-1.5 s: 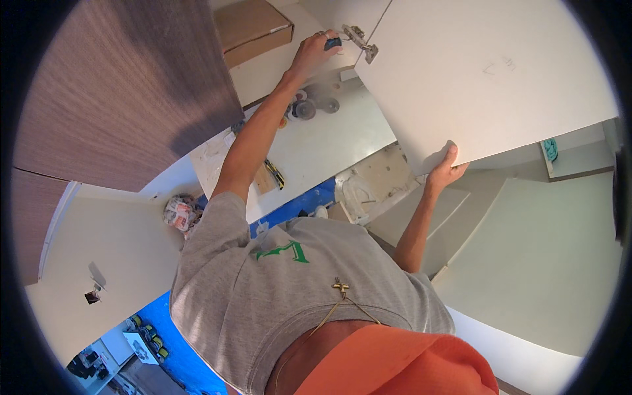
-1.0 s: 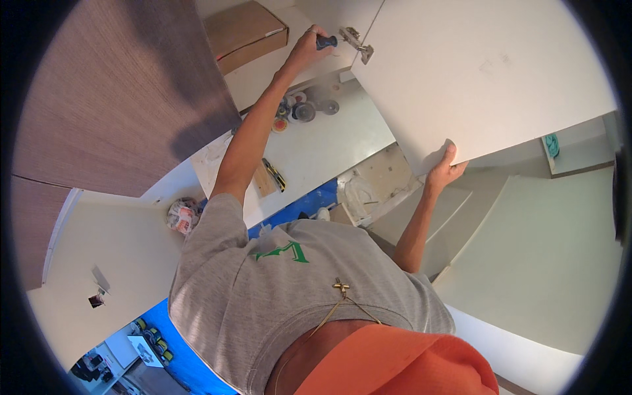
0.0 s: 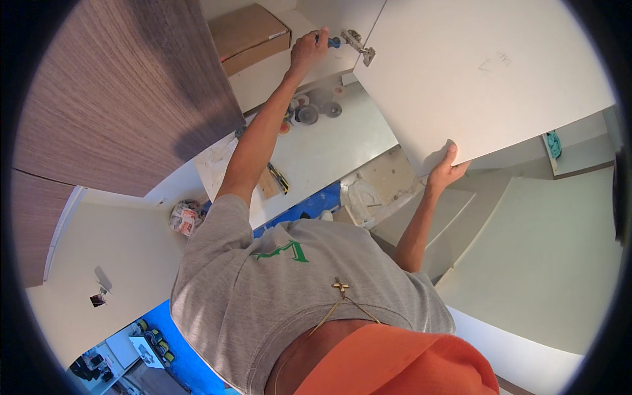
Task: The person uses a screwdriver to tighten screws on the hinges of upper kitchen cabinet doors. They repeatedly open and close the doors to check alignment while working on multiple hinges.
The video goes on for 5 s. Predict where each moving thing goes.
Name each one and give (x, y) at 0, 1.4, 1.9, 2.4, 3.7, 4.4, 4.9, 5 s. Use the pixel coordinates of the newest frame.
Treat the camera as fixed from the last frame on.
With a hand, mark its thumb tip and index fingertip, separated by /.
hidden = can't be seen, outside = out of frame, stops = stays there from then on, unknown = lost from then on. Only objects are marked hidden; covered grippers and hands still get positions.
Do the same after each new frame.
blue and black screwdriver: (332, 41) (328, 43) (296, 84) (209, 152) (283, 154) (321, 143) (316, 145) (303, 151)
wood-grain cabinet door with white inside: (482, 69) (481, 69) (446, 91) (319, 37) outside stops
wood-grain cabinet door with white inside: (128, 96) (128, 96) (128, 96) (128, 96) (128, 96) (128, 96) (148, 48) (135, 55)
left hand: (331, 35)/(320, 38) (339, 48)/(328, 48) (307, 85)/(296, 88) (216, 147)/(208, 153) (274, 146)/(276, 143) (231, 119)/(231, 114) (115, 166)/(107, 174) (121, 167)/(114, 174)
right hand: (453, 144)/(464, 141) (452, 145)/(465, 142) (362, 165)/(393, 141) (241, 122)/(266, 87) (279, 132)/(264, 134) (321, 123)/(311, 130) (309, 127)/(304, 137) (295, 132)/(290, 144)

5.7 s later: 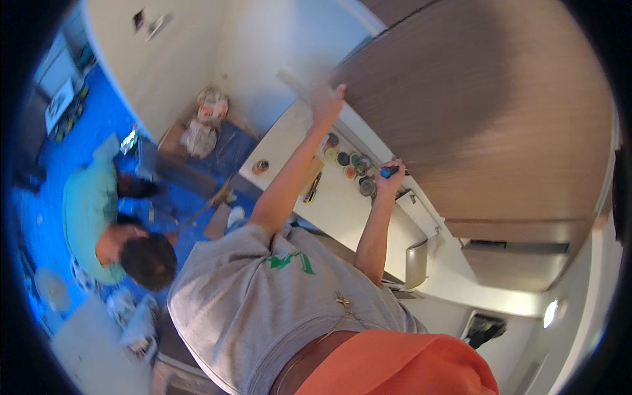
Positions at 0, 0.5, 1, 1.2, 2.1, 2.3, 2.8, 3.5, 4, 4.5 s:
blue and black screwdriver: (389, 171) (386, 168) (375, 168) (376, 164) (370, 176) (364, 190) (381, 146) (368, 71) stops
wood-grain cabinet door with white inside: (444, 74) (462, 34) (462, 34) (462, 34) (432, 61) (398, 90) (330, 87) (270, 52) stops
left hand: (342, 86)/(330, 73) (334, 82)/(323, 67) (334, 82)/(320, 67) (330, 93)/(313, 80) (380, 139)/(379, 136) (367, 150)/(370, 147) (313, 169)/(321, 175) (276, 159)/(287, 159) (277, 160)/(289, 160) (280, 161)/(289, 160)
right hand: (401, 160)/(398, 160) (399, 160)/(397, 162) (399, 157)/(393, 156) (398, 154)/(391, 152) (381, 164)/(379, 156) (369, 178)/(365, 175) (377, 148)/(380, 140) (364, 76)/(369, 65) stops

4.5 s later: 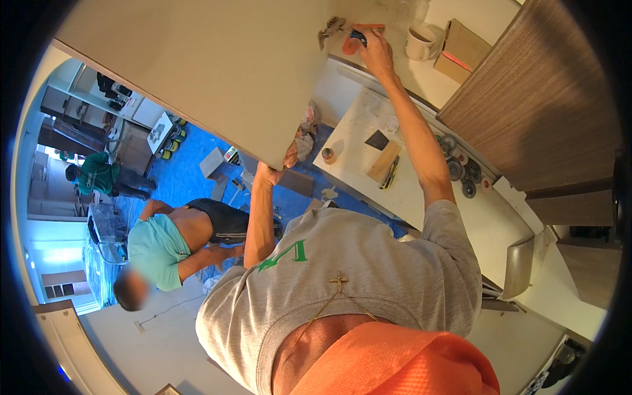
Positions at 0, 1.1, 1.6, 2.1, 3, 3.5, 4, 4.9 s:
blue and black screwdriver: (357, 36) (356, 34) (361, 31) (361, 31) (441, 119) (469, 197) (467, 194) (414, 122)
wood-grain cabinet door with white inside: (212, 67) (208, 63) (210, 61) (214, 58) (409, 49) (389, 60) stops
left hand: (280, 136)/(299, 136) (279, 135)/(298, 135) (281, 136)/(298, 135) (280, 135)/(299, 134) (357, 123)/(369, 126) (405, 94)/(406, 99) (358, 66)/(336, 64) (350, 64)/(330, 50)
right hand: (356, 40)/(356, 27) (360, 31)/(362, 25) (358, 30)/(363, 27) (357, 31)/(362, 26) (429, 109)/(437, 105) (464, 195)/(472, 193) (463, 194)/(469, 192) (407, 123)/(418, 115)

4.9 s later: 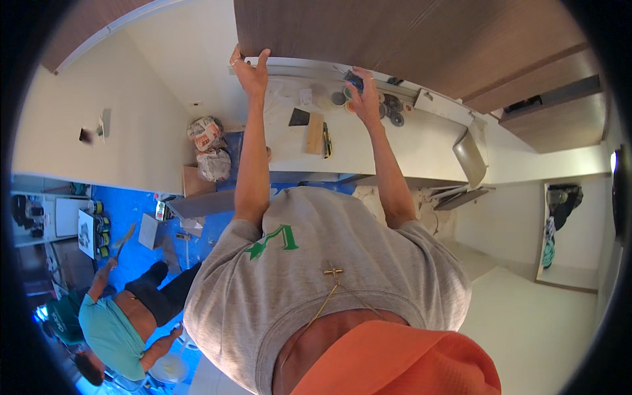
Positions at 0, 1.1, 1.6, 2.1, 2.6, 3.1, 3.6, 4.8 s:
blue and black screwdriver: (354, 80) (465, 73) (455, 65) (397, 81) (364, 91) (359, 58) (353, 55) (352, 67)
wood-grain cabinet door with white inside: (459, 39) (459, 39) (459, 39) (459, 39) (459, 39) (495, 11) (496, 12) (490, 19)
left hand: (271, 50)/(242, 45) (267, 52)/(241, 48) (266, 54)/(240, 48) (269, 63)/(250, 62) (360, 89)/(363, 94) (361, 62)/(360, 56) (355, 56)/(351, 50) (356, 68)/(351, 62)
right hand: (347, 84)/(355, 72) (460, 68)/(464, 72) (449, 67)/(453, 70) (405, 78)/(399, 75) (364, 98)/(365, 85) (399, 68)/(386, 67) (396, 68)/(386, 73) (401, 67)/(388, 68)

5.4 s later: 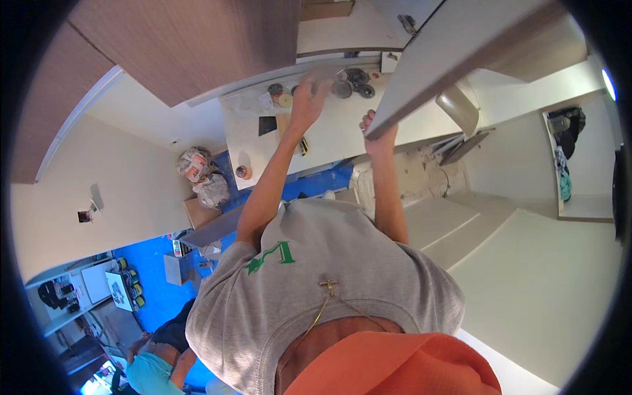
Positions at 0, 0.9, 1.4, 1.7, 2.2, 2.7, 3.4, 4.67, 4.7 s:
blue and black screwdriver: (314, 85) (382, 23) (383, 25) (385, 24) (385, 26) (385, 27) (386, 26) (383, 33) (384, 33)
wood-grain cabinet door with white inside: (464, 49) (501, 78) (500, 81) (506, 76) stops
left hand: (327, 81)/(323, 73) (386, 28)/(382, 22) (387, 28)/(382, 21) (391, 27)/(385, 20) (390, 29)/(386, 23) (390, 30)/(386, 23) (394, 27)/(384, 28) stops
right hand: (390, 109)/(380, 110) (463, 139)/(481, 141) (471, 133)/(482, 135) stops

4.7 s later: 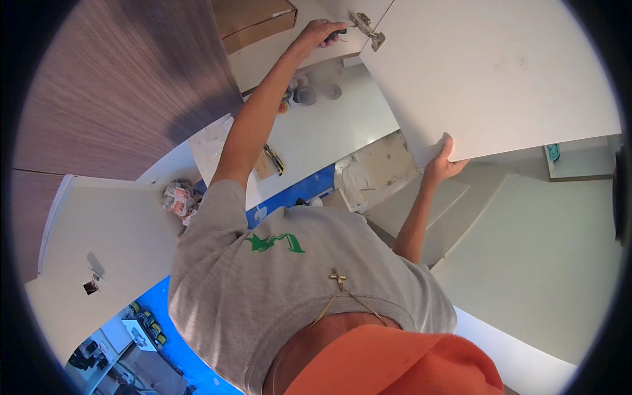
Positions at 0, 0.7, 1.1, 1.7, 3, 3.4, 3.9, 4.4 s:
blue and black screwdriver: (337, 34) (335, 24) (339, 29) (340, 29) (329, 40) (217, 115) (204, 160) (206, 166)
wood-grain cabinet door with white inside: (489, 71) (488, 70) (486, 73) (484, 76) (476, 79) (326, 33) (310, 20) (322, 10)
left hand: (347, 25)/(339, 32) (348, 24)/(337, 27) (348, 22)/(338, 27) (347, 35)/(345, 26) (342, 43)/(335, 43) (229, 108)/(227, 106) (213, 152)/(212, 151) (215, 160)/(213, 158)
right hand: (449, 137)/(464, 137) (448, 135)/(465, 135) (448, 136)/(464, 136) (445, 138)/(463, 140) (430, 145)/(447, 146) (276, 126)/(312, 95) (234, 84)/(254, 53) (244, 70)/(252, 43)

